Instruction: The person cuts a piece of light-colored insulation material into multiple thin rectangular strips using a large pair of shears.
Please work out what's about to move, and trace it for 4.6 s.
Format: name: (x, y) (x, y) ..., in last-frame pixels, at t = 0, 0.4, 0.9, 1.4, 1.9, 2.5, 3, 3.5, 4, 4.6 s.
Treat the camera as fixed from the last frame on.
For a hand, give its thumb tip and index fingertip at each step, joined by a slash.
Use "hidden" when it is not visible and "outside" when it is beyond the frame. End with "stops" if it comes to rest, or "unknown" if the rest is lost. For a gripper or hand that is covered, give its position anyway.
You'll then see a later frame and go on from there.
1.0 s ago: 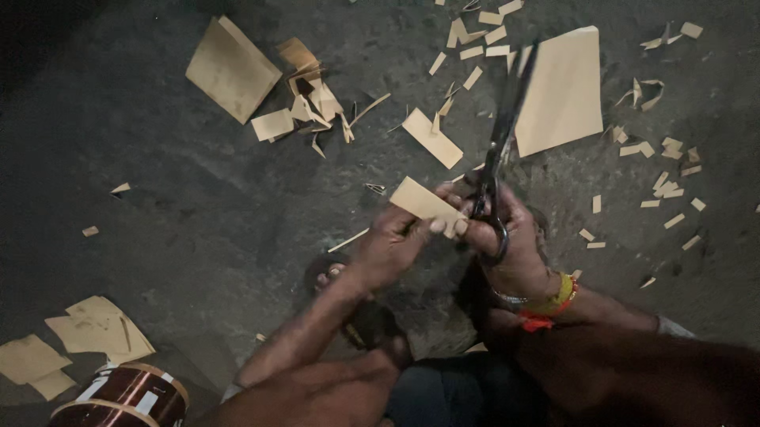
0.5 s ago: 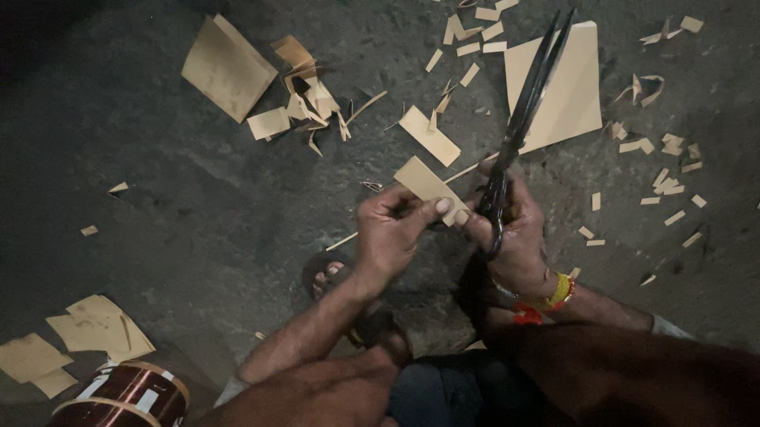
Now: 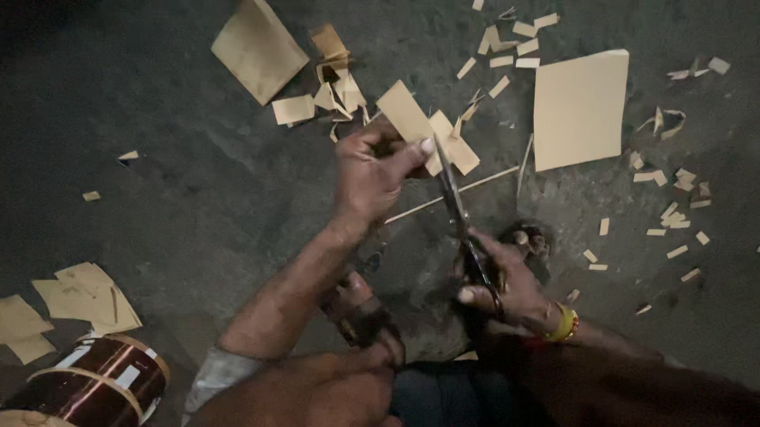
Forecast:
large black shears: (458, 217) (462, 212) (462, 206) (466, 204) (511, 135) (474, 182) (463, 216) (461, 213) (462, 204) (519, 146)
small beige insulation paper strip: (412, 123) (419, 134) (427, 141) (437, 152) (451, 191) (443, 177) (420, 135) (421, 141) (430, 147) (453, 205)
left hand: (427, 143)/(424, 136) (434, 152)/(432, 145) (439, 161)/(437, 154) (447, 169)/(446, 161) (465, 211)/(465, 192) (451, 197)/(450, 185) (428, 156)/(423, 157) (432, 159)/(432, 157) (439, 166)/(437, 160) (451, 223)/(451, 211)
right hand: (460, 297)/(463, 227) (453, 285)/(460, 222) (455, 279)/(460, 224) (457, 273)/(470, 217) (478, 215)/(480, 185) (479, 255)/(474, 223) (456, 287)/(453, 226) (455, 278)/(460, 224) (451, 272)/(457, 227) (481, 224)/(483, 186)

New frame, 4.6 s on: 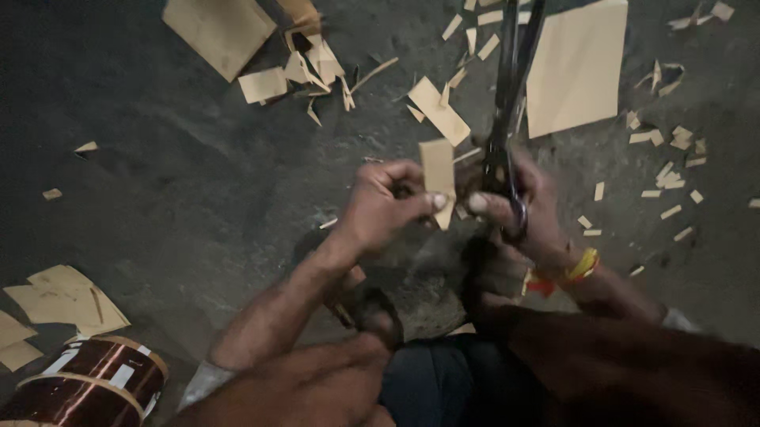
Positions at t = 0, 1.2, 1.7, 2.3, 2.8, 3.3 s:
large black shears: (506, 109) (515, 98) (522, 104) (527, 105) (529, 103) (464, 187)
small beige insulation paper strip: (438, 180) (465, 192) (459, 191) (453, 189) (456, 187) (403, 134)
left hand: (438, 199)/(437, 186) (447, 203)/(440, 197) (451, 212)/(432, 174) (451, 200)/(428, 205) (447, 199)/(436, 190) (395, 143)/(407, 138)
right hand: (468, 199)/(469, 157) (480, 187)/(481, 139) (477, 182)/(491, 135) (472, 192)/(495, 134) (475, 191)/(492, 135) (468, 266)/(459, 200)

